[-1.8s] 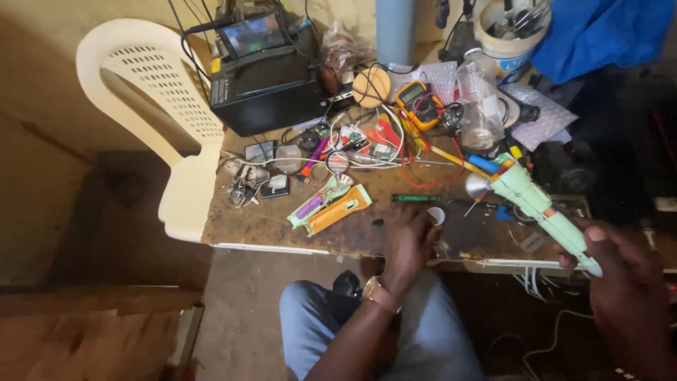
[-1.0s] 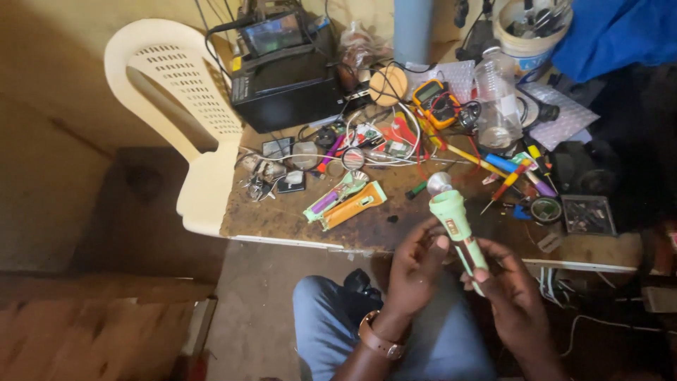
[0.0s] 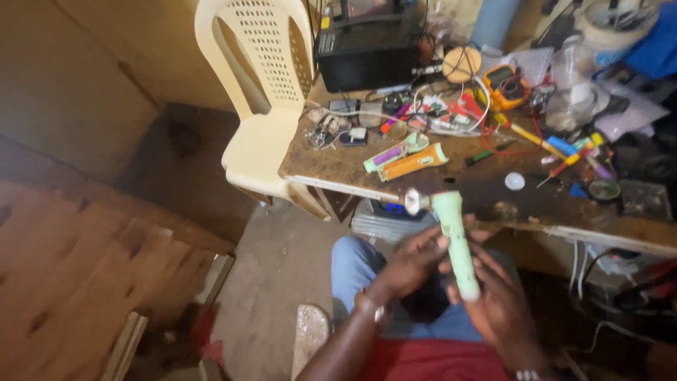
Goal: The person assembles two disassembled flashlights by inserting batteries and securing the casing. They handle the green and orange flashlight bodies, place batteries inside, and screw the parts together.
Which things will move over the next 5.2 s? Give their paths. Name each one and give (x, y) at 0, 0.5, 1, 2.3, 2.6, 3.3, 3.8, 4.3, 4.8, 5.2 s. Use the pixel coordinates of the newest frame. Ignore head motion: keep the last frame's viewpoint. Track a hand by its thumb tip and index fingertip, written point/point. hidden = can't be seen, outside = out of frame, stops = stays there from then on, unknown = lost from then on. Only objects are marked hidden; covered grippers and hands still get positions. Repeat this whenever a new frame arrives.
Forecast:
mint green flashlight with blue battery: (456, 241) (440, 206) (384, 184) (418, 198) (426, 148) (472, 145) (466, 143) (405, 100) (443, 164) (463, 167)
small white round cap: (470, 292) (448, 242) (387, 219) (424, 246) (443, 231) (496, 186) (494, 195) (493, 202) (512, 170) (516, 173)
left hand: (449, 242)/(470, 218) (430, 206)/(443, 192) (374, 180)/(386, 178) (417, 181)/(430, 179) (453, 141)/(441, 141) (492, 120)/(491, 122) (500, 126)/(498, 122) (419, 77)/(414, 89) (454, 142)/(458, 138) (470, 144)/(471, 148)
right hand: (477, 264)/(460, 240) (460, 230)/(448, 212) (463, 222)/(456, 217) (435, 242)/(411, 255) (432, 199)/(432, 227) (497, 174)/(481, 195) (447, 202)/(458, 202) (470, 202)/(488, 213) (491, 183)/(508, 164) (478, 190)/(477, 184)

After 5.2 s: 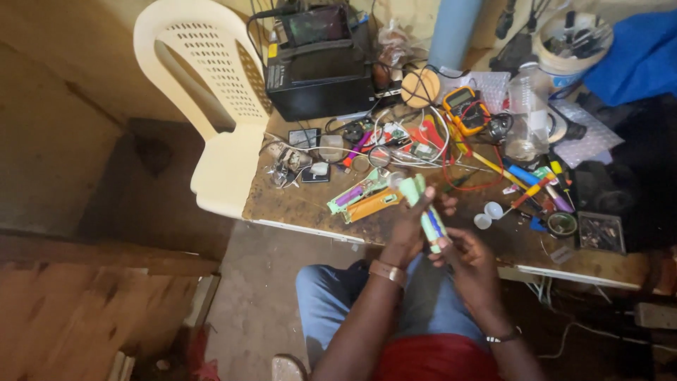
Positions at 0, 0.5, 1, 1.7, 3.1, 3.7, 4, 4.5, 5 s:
mint green flashlight with blue battery: (426, 213) (434, 216) (439, 215) (442, 213) (441, 211) (447, 205) (454, 201) (450, 206) (449, 207)
left hand: (433, 190)/(435, 189) (417, 201)/(458, 209) (420, 199)/(457, 205) (425, 196)/(454, 200) (420, 196)/(451, 191) (447, 212)/(424, 189) (459, 211)/(445, 193) (450, 207)/(436, 193) (451, 204)/(436, 197)
right hand: (442, 241)/(441, 231) (441, 247)/(448, 236) (459, 237)/(462, 223) (469, 235)/(465, 223) (463, 236)/(463, 221) (447, 229)/(450, 207) (457, 225)/(459, 206) (451, 226)/(454, 206) (447, 224)/(446, 199)

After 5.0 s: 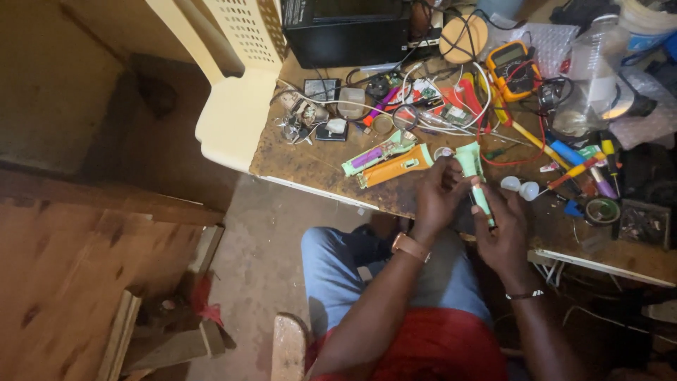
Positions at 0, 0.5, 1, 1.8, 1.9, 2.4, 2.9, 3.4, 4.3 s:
mint green flashlight with blue battery: (476, 183) (473, 183) (484, 179) stops
tiny flashlight switch piece: hidden hidden hidden hidden (440, 198) (414, 168) (410, 165) (401, 161) (403, 164)
left hand: (479, 179)/(462, 171) (462, 175)/(460, 172) (446, 184)/(449, 165) (406, 193)/(405, 183) (387, 176)/(378, 154) (390, 160)/(398, 157) (393, 157)/(391, 145) (396, 165)/(396, 152) (399, 166)/(404, 157)
right hand: (473, 202)/(476, 174) (474, 206)/(475, 183) (480, 203)/(493, 179) (442, 203)/(437, 198) (436, 201)/(437, 192) (412, 174)/(407, 165) (413, 169)/(407, 158) (404, 161)/(404, 152) (403, 162)/(403, 153)

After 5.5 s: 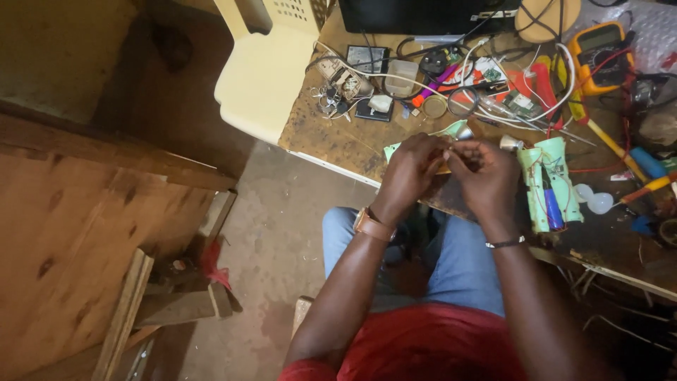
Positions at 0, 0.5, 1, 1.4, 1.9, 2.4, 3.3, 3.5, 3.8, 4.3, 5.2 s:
orange and green flashlight with purple battery: (438, 149) (439, 149) (445, 152) (440, 153) (442, 154) (448, 164) (449, 178) (449, 184) (444, 192) (436, 229) (426, 249)
tiny flashlight switch piece: (449, 151) hidden hidden hidden (525, 199) stops
left hand: (446, 160)/(447, 146) (446, 160)/(451, 159) (441, 171)/(446, 145) (394, 140)/(397, 113) (405, 150)/(409, 135) (426, 169)/(421, 154) (426, 189)/(430, 176) (428, 199)/(430, 183) (448, 212)/(437, 187) (449, 244)/(436, 214) (442, 268)/(433, 241)
right hand: (447, 156)/(453, 147) (450, 162)/(457, 156) (500, 187)/(505, 181) (516, 213)/(510, 200) (453, 217)/(457, 197) (463, 170)/(460, 179) (468, 182)/(469, 182) (470, 187)/(476, 183) (465, 202)/(471, 191) (456, 244)/(467, 225) (443, 276)/(457, 261)

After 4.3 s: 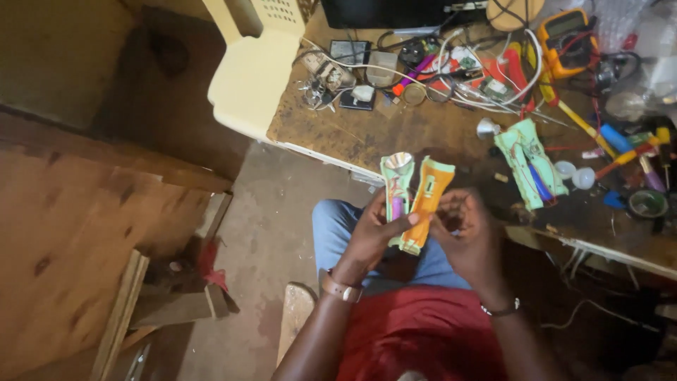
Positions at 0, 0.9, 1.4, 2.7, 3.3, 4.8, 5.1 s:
orange and green flashlight with purple battery: (414, 203) (407, 226) (415, 253) (416, 269) (413, 258) (406, 271) (406, 270)
left hand: (424, 214)/(413, 189) (423, 244)/(415, 220) (429, 279)/(425, 254) (406, 266)/(414, 251) (415, 254)/(413, 255) (414, 281)/(414, 266) (413, 284)/(411, 260)
right hand: (434, 218)/(444, 200) (424, 250)/(437, 235) (412, 263)/(416, 246) (435, 277)/(437, 260) (436, 266)/(436, 248) (421, 285)/(420, 279) (414, 282)/(426, 280)

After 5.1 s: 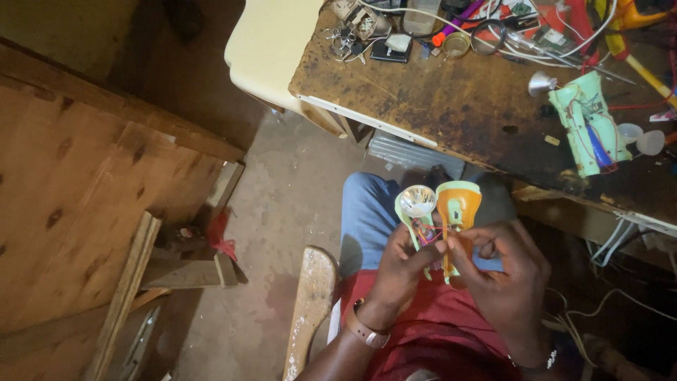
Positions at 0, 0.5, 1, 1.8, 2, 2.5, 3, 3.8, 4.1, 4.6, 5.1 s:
orange and green flashlight with purple battery: (440, 225) (439, 224) (430, 227) (430, 234) (430, 234) (431, 233) stops
tiny flashlight switch piece: (552, 140) (552, 140) (552, 140) hidden hidden hidden (482, 218) (452, 227) (451, 229) (450, 227) (458, 228)
left hand: (447, 242)/(444, 218) (451, 250)/(445, 218) (434, 228)/(431, 215) (434, 226)/(432, 221) (435, 227)/(432, 221) (435, 227)/(432, 220) (439, 225)/(441, 220) (444, 231)/(446, 227) (442, 232)/(443, 228) (443, 234)/(441, 230) (449, 233)/(449, 228)
right hand: (449, 239)/(464, 236) (452, 238)/(461, 228) (447, 236)/(451, 233) (539, 157)/(548, 137) (543, 157)/(553, 134) (549, 157)/(549, 148) (486, 212)/(489, 202) (458, 239)/(456, 223) (456, 240)/(454, 226) (451, 236)/(451, 226) (457, 236)/(458, 228)

